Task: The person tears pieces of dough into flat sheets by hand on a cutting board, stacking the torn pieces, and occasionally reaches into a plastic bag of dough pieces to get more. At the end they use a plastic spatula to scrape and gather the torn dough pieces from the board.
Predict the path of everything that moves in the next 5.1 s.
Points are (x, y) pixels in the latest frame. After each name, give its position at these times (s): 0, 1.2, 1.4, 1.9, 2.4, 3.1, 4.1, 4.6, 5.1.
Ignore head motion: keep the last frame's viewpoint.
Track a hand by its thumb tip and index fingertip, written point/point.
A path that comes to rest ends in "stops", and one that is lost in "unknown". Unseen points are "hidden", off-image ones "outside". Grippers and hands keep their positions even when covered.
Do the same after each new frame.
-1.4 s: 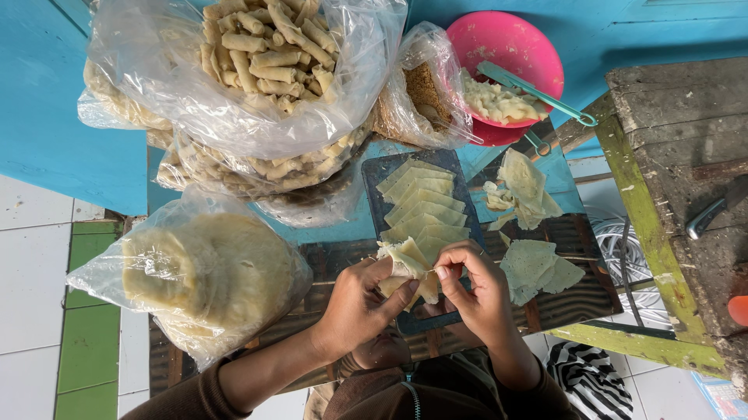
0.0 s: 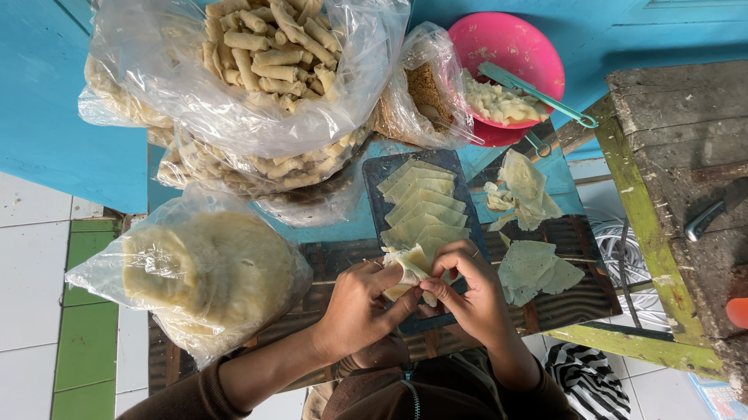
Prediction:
left hand: (416, 296)/(416, 281) (417, 278)/(419, 273) (414, 277)/(417, 272) (414, 279)/(414, 272) (419, 278)/(419, 268) (414, 288)/(407, 274) (409, 287)/(414, 273) stops
right hand: (422, 284)/(436, 277) (433, 275)/(444, 263) (423, 275)/(439, 263) (440, 265)/(444, 260) (436, 271)/(436, 268) (433, 281)/(443, 273) (435, 281)/(441, 272) (430, 288)/(424, 287) (427, 289)/(424, 282)

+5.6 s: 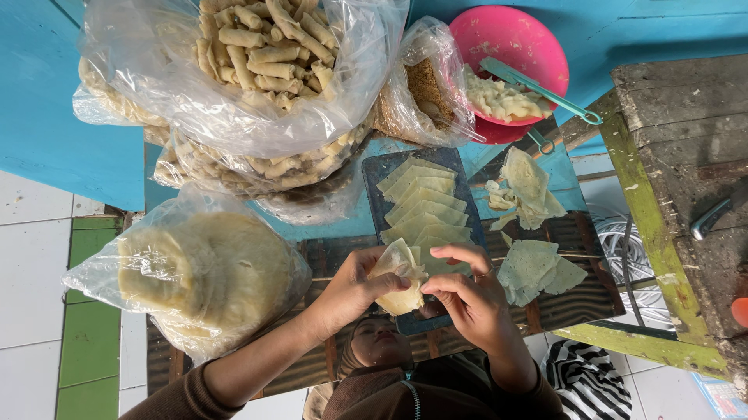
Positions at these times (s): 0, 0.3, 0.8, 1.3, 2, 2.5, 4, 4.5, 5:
small stack of yellowish dough sheets: (400, 295) (400, 298) (399, 299) (396, 281) (398, 269) (373, 304) (365, 247) (342, 235) (319, 224)
thin pale dough sheet: (399, 261) (400, 261) (401, 262) (402, 251) (455, 253) (434, 254) (431, 271) stops
left hand: (404, 284)/(410, 274) (405, 284)/(411, 276) (407, 284)/(413, 275) (414, 279)/(413, 265) (417, 270)/(409, 269) (409, 275)/(393, 271) (365, 229)/(362, 196) (344, 226)/(373, 184) (383, 264)/(402, 241)
right hand: (426, 287)/(426, 284) (424, 290)/(425, 287) (421, 291)/(423, 288) (433, 279)/(440, 260) (488, 241)/(483, 232) (441, 289)/(437, 267) (447, 257)/(448, 218) (528, 131)/(536, 102) (552, 85)/(566, 72)

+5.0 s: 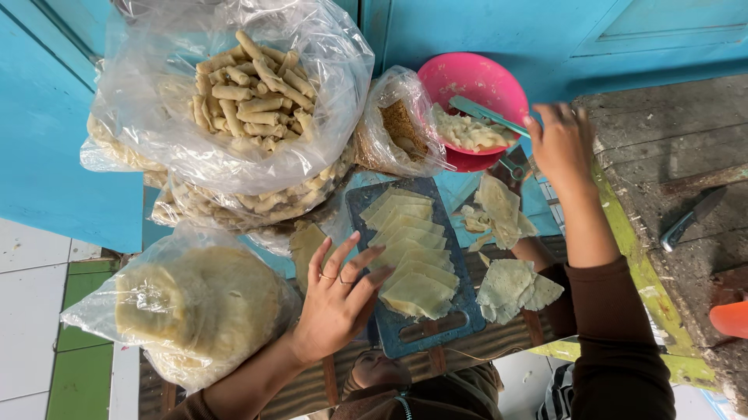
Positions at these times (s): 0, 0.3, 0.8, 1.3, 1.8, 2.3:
teal plastic spatula: (497, 119) (496, 118) (517, 116) (512, 132) (502, 127) (505, 120)
left hand: (374, 291)/(390, 267) (374, 298)/(391, 278) (375, 304)/(391, 287) (378, 306)/(393, 291) (378, 306)/(393, 292) (381, 300)/(395, 286)
right hand: (522, 116)/(533, 104) (524, 128)/(534, 124) (548, 130)/(547, 125) (538, 140)/(539, 135) (527, 136)/(526, 130) (538, 133)/(535, 126)

